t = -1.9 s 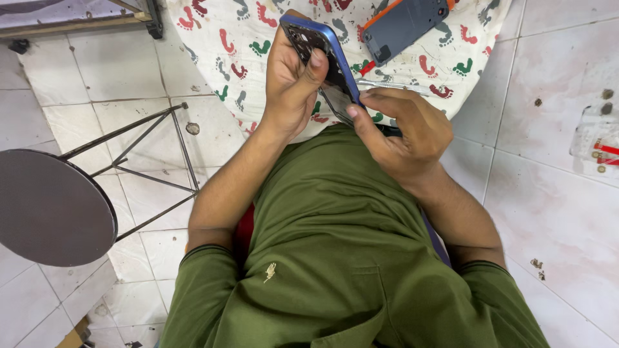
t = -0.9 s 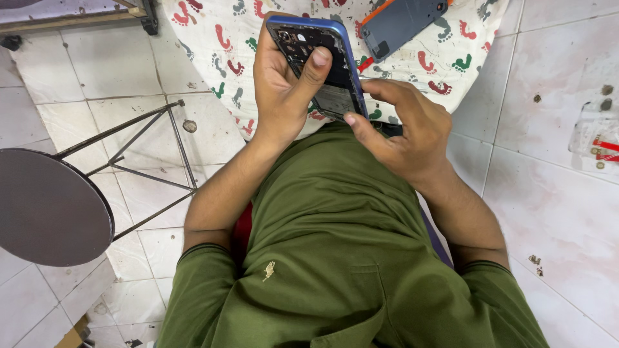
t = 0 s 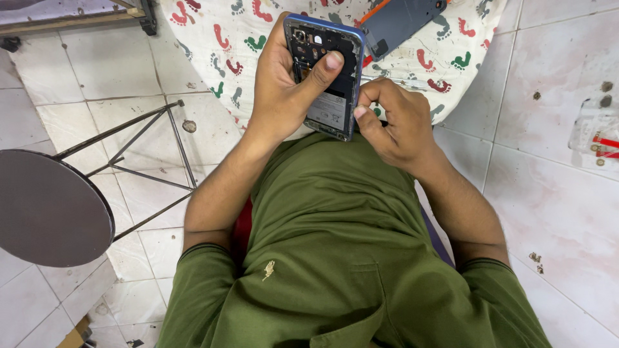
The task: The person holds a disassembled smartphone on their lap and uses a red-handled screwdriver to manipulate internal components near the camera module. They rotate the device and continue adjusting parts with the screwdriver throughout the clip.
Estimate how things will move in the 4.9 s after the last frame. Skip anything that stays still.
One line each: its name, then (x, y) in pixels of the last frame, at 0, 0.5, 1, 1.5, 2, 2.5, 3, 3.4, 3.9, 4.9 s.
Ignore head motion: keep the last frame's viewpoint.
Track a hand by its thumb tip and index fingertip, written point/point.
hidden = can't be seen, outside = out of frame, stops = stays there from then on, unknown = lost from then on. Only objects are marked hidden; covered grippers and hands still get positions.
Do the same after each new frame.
blue smartphone with back removed: (325, 75) (312, 66) (325, 86) (330, 94) (326, 115) (332, 122) (337, 116) (341, 117) stops
left hand: (337, 56)/(326, 39) (308, 39)/(306, 19) (327, 80)/(313, 50) (340, 98)/(325, 63) (347, 129)/(313, 91) (349, 140)/(323, 100) (356, 141)/(330, 97) (359, 138)/(332, 100) stops
right hand: (358, 107)/(364, 102) (358, 118)/(368, 114) (357, 110)/(386, 82) (357, 106)/(392, 90) (359, 135)/(393, 119) (361, 141)/(381, 142) (366, 143)/(389, 137) (375, 125)/(400, 134) (375, 141)/(390, 126) (385, 138)/(412, 126)

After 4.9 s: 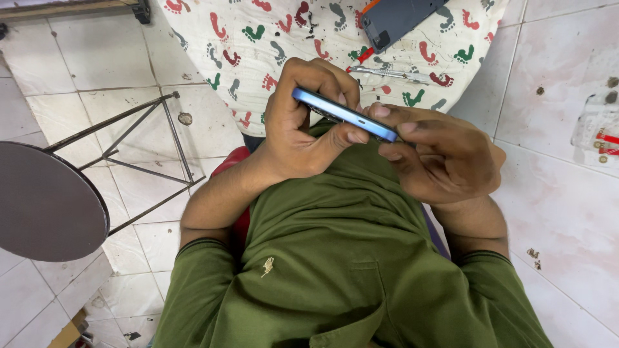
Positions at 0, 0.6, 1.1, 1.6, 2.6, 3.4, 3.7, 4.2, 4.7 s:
blue smartphone with back removed: (344, 116) (352, 107) (361, 108) (364, 109) (333, 87) (304, 46) (309, 44) (323, 48) (326, 50)
left hand: (362, 137)/(332, 96) (370, 127)/(334, 83) (379, 124)/(345, 82) (380, 111)/(360, 82) (327, 40)/(345, 27) outside (273, 2)/outside (300, 18)/outside (297, 23)/outside
right hand: (386, 137)/(414, 125) (406, 104)/(422, 112) (414, 106)/(429, 112) (412, 99)/(426, 104) (408, 252)/(408, 252) (478, 56)/(488, 68) (466, 20)/outside (379, 100)/(379, 55) (394, 92)/(407, 86)

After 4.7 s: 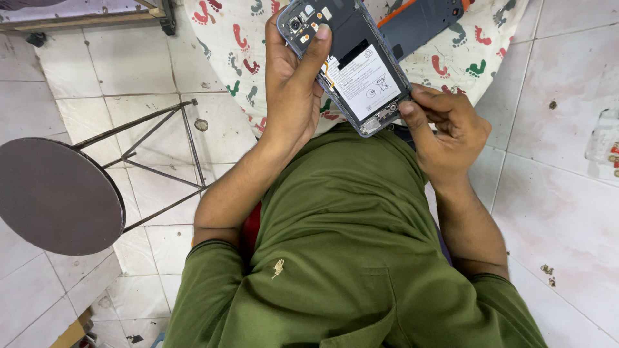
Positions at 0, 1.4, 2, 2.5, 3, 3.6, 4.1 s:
blue smartphone with back removed: (345, 62) (340, 54) (367, 91) (389, 107) (387, 98) (370, 117) (363, 136)
left hand: (320, 36)/(307, 9) (305, 32)/(288, 17) (365, 74)/(352, 30) (390, 108)/(377, 70) (386, 98)/(371, 65) (375, 105)/(366, 73) (366, 111)/(364, 75)
right hand: (407, 103)/(420, 97) (399, 104)/(414, 101) (420, 89)/(442, 50) (428, 54)/(423, 44) (419, 62)/(414, 41) (406, 82)/(399, 61) (396, 94)/(390, 70)

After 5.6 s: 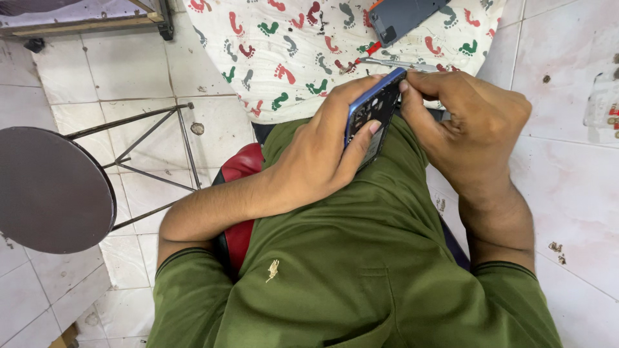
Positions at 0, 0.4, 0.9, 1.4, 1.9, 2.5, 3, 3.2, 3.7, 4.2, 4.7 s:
blue smartphone with back removed: (373, 118) (381, 114) (370, 117) (371, 111) (372, 111) (362, 111) stops
left hand: (373, 128)/(368, 83) (377, 142)/(376, 88) (369, 131)/(360, 85) (375, 132)/(365, 82) (372, 126)/(365, 80) (365, 88)/(361, 45) (355, 95)/(349, 58) (352, 99)/(348, 56) (361, 113)/(357, 62) (359, 104)/(352, 59) (357, 105)/(352, 55)
right hand: (407, 81)/(419, 82) (408, 78)/(420, 85) (405, 85)/(416, 77) (400, 73)/(410, 77) (411, 71)/(418, 72) (396, 139)/(402, 139) (401, 55)/(411, 58) (391, 70)/(400, 51) (399, 79)/(404, 80) (403, 91)/(405, 83) (388, 80)/(393, 70)

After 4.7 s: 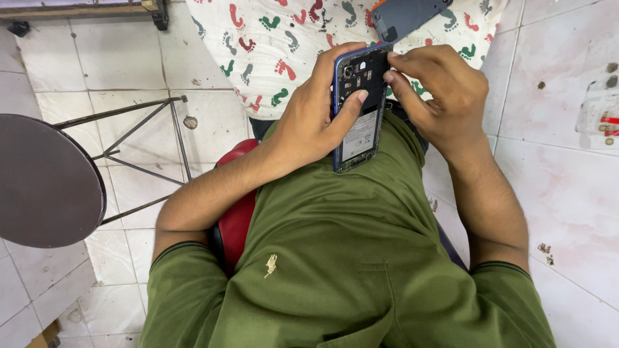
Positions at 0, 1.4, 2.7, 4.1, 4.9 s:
blue smartphone with back removed: (361, 106) (366, 106) (361, 100) (337, 90) (339, 93)
left hand: (360, 96)/(356, 45) (364, 95)/(362, 52) (361, 85)/(362, 38) (324, 71)/(365, 57) (331, 80)/(329, 23)
right hand: (391, 72)/(397, 62) (411, 94)/(416, 90) (404, 94)/(406, 91) (383, 114)/(377, 113) (374, 104)/(376, 110)

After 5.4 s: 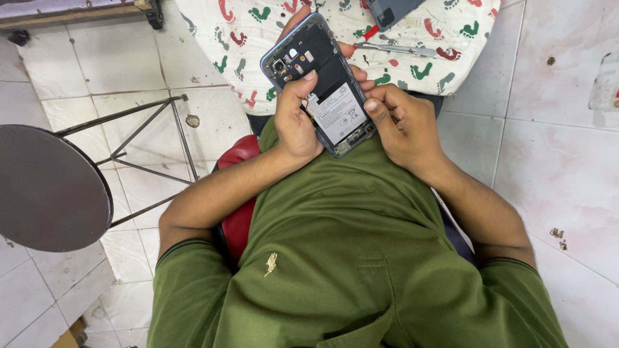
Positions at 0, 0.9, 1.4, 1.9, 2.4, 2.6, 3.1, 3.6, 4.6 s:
blue smartphone with back removed: (321, 86) (326, 88) (328, 90) (329, 91) (337, 97) stops
left hand: (310, 76)/(338, 41) (317, 89)/(312, 26) (316, 82)/(321, 23) (314, 78)/(308, 17) (320, 83)/(318, 23) (318, 74)/(314, 13) (326, 78)/(326, 12) (331, 85)/(318, 18) (328, 89)/(325, 23)
right hand: (368, 101)/(367, 101) (365, 88)/(371, 100) (364, 92)/(364, 100) (371, 108)/(359, 93) (368, 94)/(361, 95) (372, 101)/(358, 87) (366, 79)/(363, 90) (371, 68)/(377, 84) (380, 97)/(367, 76)

